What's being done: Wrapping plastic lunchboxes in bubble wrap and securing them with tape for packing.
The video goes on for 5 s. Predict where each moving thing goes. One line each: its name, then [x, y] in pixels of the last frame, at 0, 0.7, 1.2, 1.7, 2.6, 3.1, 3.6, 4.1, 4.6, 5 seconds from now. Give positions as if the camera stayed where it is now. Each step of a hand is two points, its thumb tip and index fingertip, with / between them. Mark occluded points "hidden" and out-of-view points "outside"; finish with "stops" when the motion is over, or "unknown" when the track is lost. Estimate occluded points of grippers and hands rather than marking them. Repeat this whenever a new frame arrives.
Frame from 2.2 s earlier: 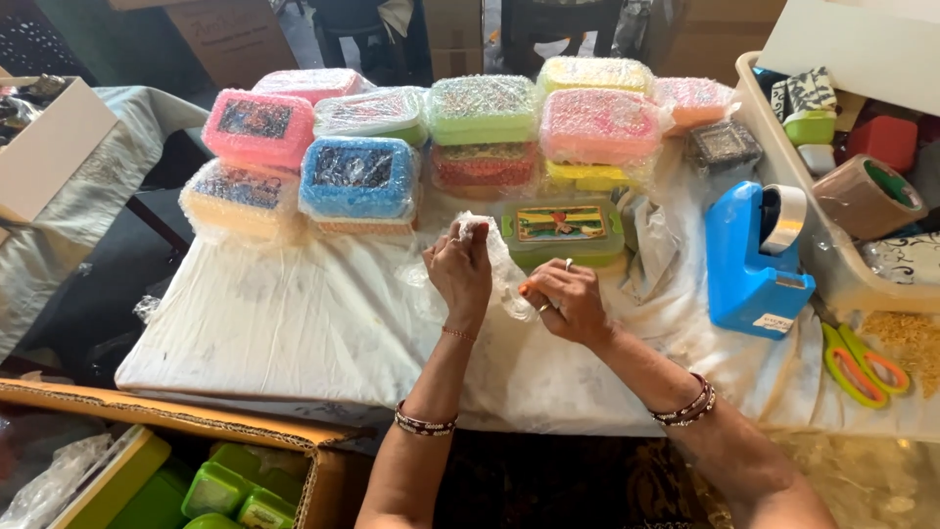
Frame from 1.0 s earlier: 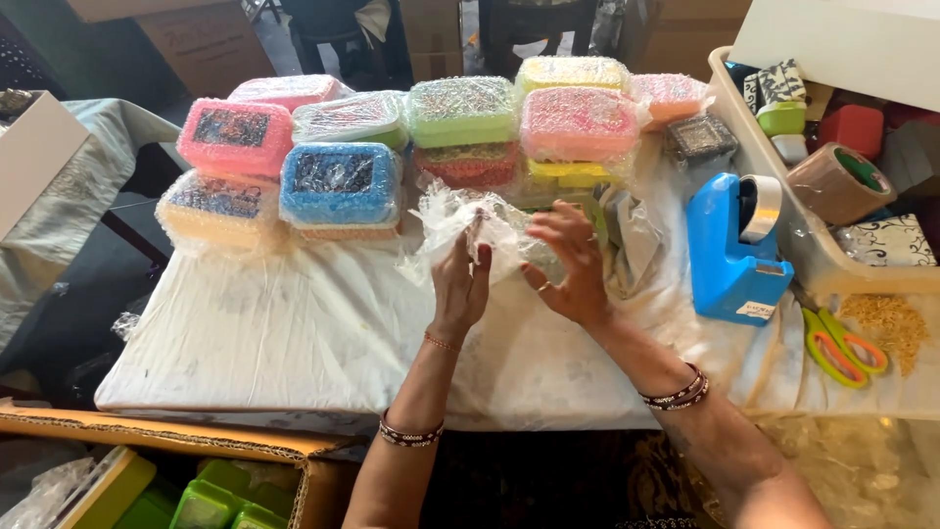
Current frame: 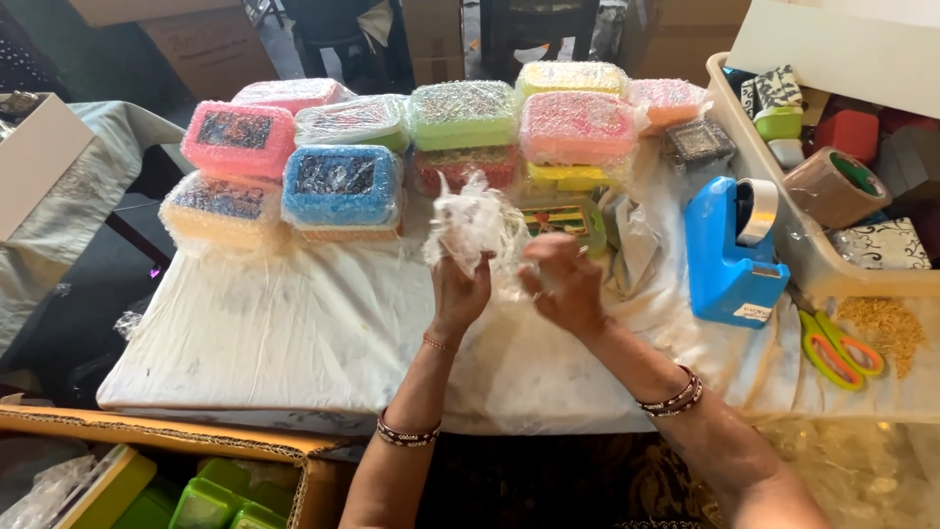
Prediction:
clear bubble wrap sheet: [476, 228] [523, 244] [499, 265] [528, 285] [520, 276] [509, 326] [567, 267] [581, 285] [585, 266] [576, 270]
left hand: [483, 256]/[483, 242] [477, 256]/[478, 226] [441, 291]/[435, 278] [385, 399]/[414, 390] [488, 229]/[484, 209] [526, 262]/[523, 241] [501, 249]/[499, 225] [512, 246]/[515, 237] [510, 238]/[501, 234] [496, 237]/[490, 231]
right hand: [519, 268]/[526, 250] [602, 206]/[597, 208] [584, 222]/[584, 216] [617, 207]/[612, 205] [588, 217]/[610, 198] [535, 256]/[544, 234] [659, 192]/[664, 196] [535, 264]/[543, 230] [535, 269]/[541, 240] [524, 276]/[513, 268]

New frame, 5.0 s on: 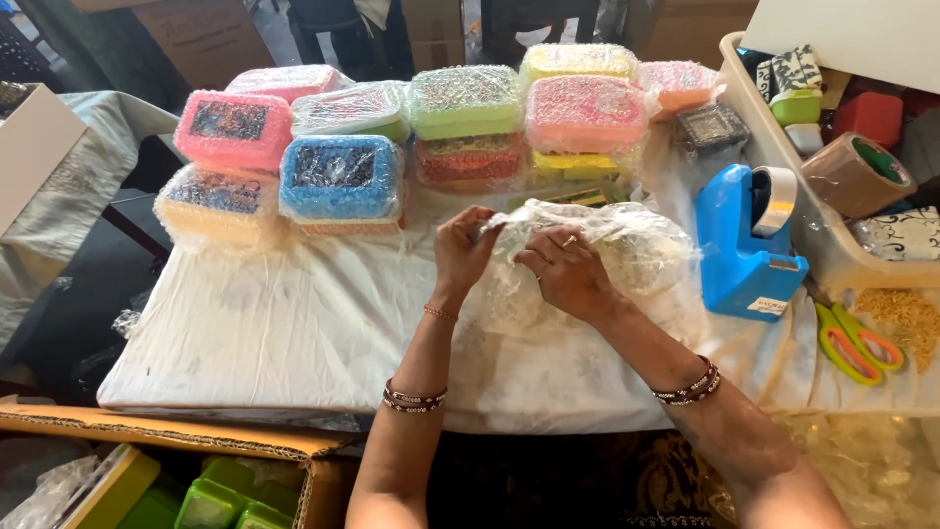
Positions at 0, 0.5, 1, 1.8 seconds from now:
clear bubble wrap sheet: [585, 257] [544, 266] [549, 253] [578, 250]
left hand: [502, 223]/[495, 217] [473, 204]/[467, 207] [454, 199]/[428, 180] [535, 258]/[529, 212]
right hand: [530, 263]/[519, 255] [538, 256]/[535, 235] [579, 219]/[587, 190] [785, 269]/[778, 263]

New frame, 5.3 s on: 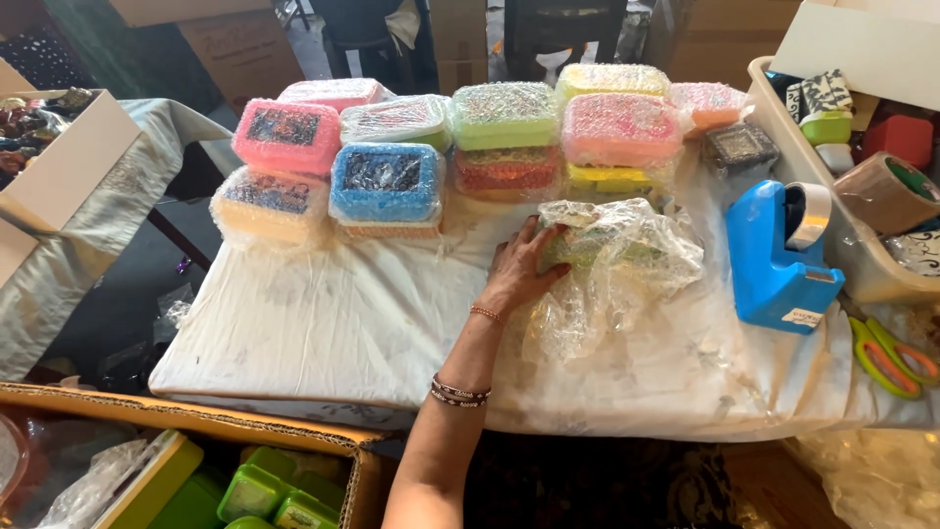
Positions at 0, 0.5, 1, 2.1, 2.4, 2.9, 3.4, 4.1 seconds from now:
clear bubble wrap sheet: [609, 264] [613, 269] [608, 266] [609, 261] [591, 249] [570, 241] [565, 244] [552, 248]
left hand: [568, 270]/[560, 224] [568, 272]/[561, 225] [568, 270]/[561, 225] [564, 264]/[557, 219] [544, 246]/[542, 203] [511, 211]/[471, 191] [536, 242]/[510, 193] [471, 201]/[471, 221]

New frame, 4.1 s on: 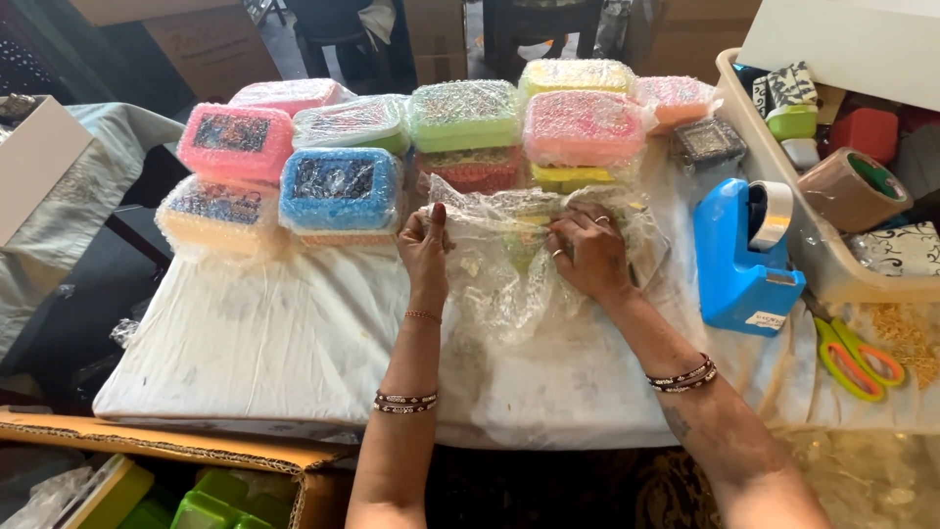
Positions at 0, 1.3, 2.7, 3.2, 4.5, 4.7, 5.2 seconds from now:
clear bubble wrap sheet: [521, 253] [543, 270] [527, 281] [528, 280] [539, 270] [527, 245] [520, 252]
left hand: [438, 206]/[438, 227] [513, 252]/[510, 239] [482, 230]/[486, 228] [464, 217]/[471, 229] [514, 249]/[504, 228] [482, 228]/[479, 217] [506, 237]/[486, 215]
right hand: [552, 237]/[552, 230] [532, 253]/[528, 219] [550, 242]/[551, 234] [577, 214]/[576, 212] [566, 219]/[566, 213] [620, 195]/[624, 184] [574, 222]/[578, 216]

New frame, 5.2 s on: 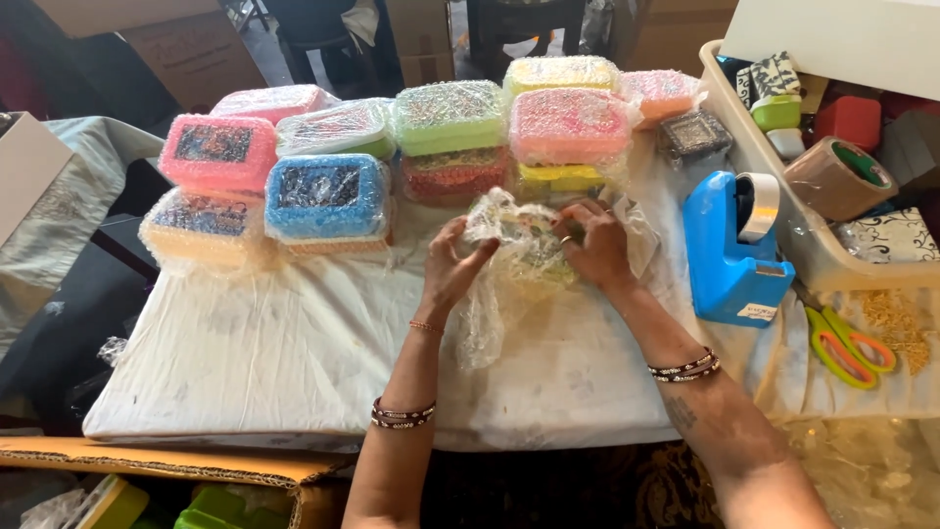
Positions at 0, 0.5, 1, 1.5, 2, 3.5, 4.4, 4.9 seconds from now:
clear bubble wrap sheet: [507, 253] [505, 254] [460, 236] [463, 235] [494, 264] [500, 236] stops
green lunchbox with striped picture lid: [538, 241] [538, 241] [538, 241] [553, 232] [565, 222] stops
grey-white wiping cloth: [636, 235] [636, 235] [665, 198] [650, 214] stops
left hand: [492, 239]/[471, 216] [475, 235]/[473, 218] [444, 226]/[462, 229] [444, 219]/[445, 213] [477, 228]/[474, 212] [523, 269]/[510, 245] [486, 250]/[496, 235] [485, 233]/[492, 233]
right hand: [560, 220]/[564, 214] [548, 234]/[546, 206] [597, 191]/[611, 180] [536, 253]/[543, 213] [511, 280]/[514, 229] [551, 241]/[544, 228] [560, 221]/[560, 217] [567, 214]/[569, 210]

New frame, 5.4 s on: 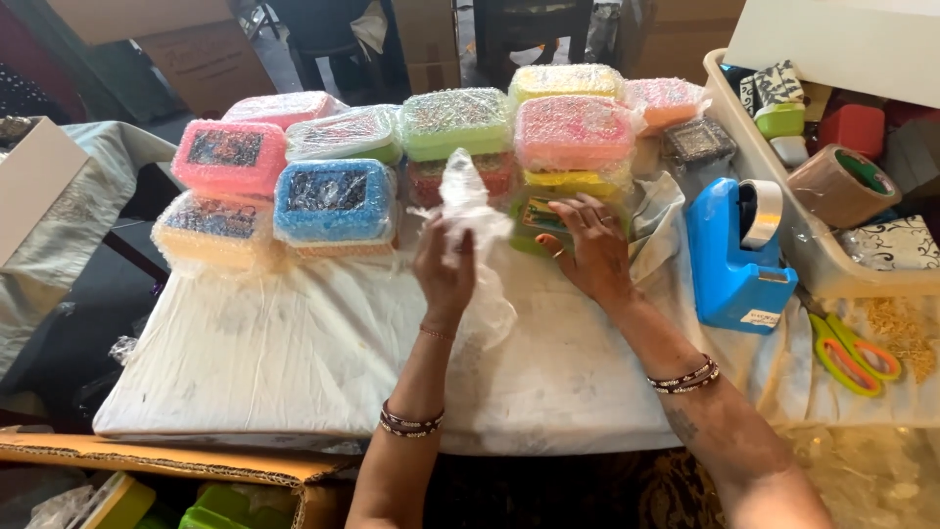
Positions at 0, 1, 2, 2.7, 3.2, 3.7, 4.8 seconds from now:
clear bubble wrap sheet: [473, 235] [482, 235] [506, 309] [525, 328] [458, 335] [473, 335] [519, 314]
left hand: [455, 230]/[448, 224] [416, 292]/[442, 268] [503, 350]/[491, 301] [486, 361]/[476, 333] [309, 313]/[299, 301] [507, 358]/[507, 322] [527, 290]/[519, 259]
right hand: [541, 242]/[552, 202] [578, 244]/[554, 234] [521, 334]/[508, 287] [527, 326]/[522, 284] [524, 327]/[522, 282] [527, 328]/[526, 281] [588, 357]/[586, 311]

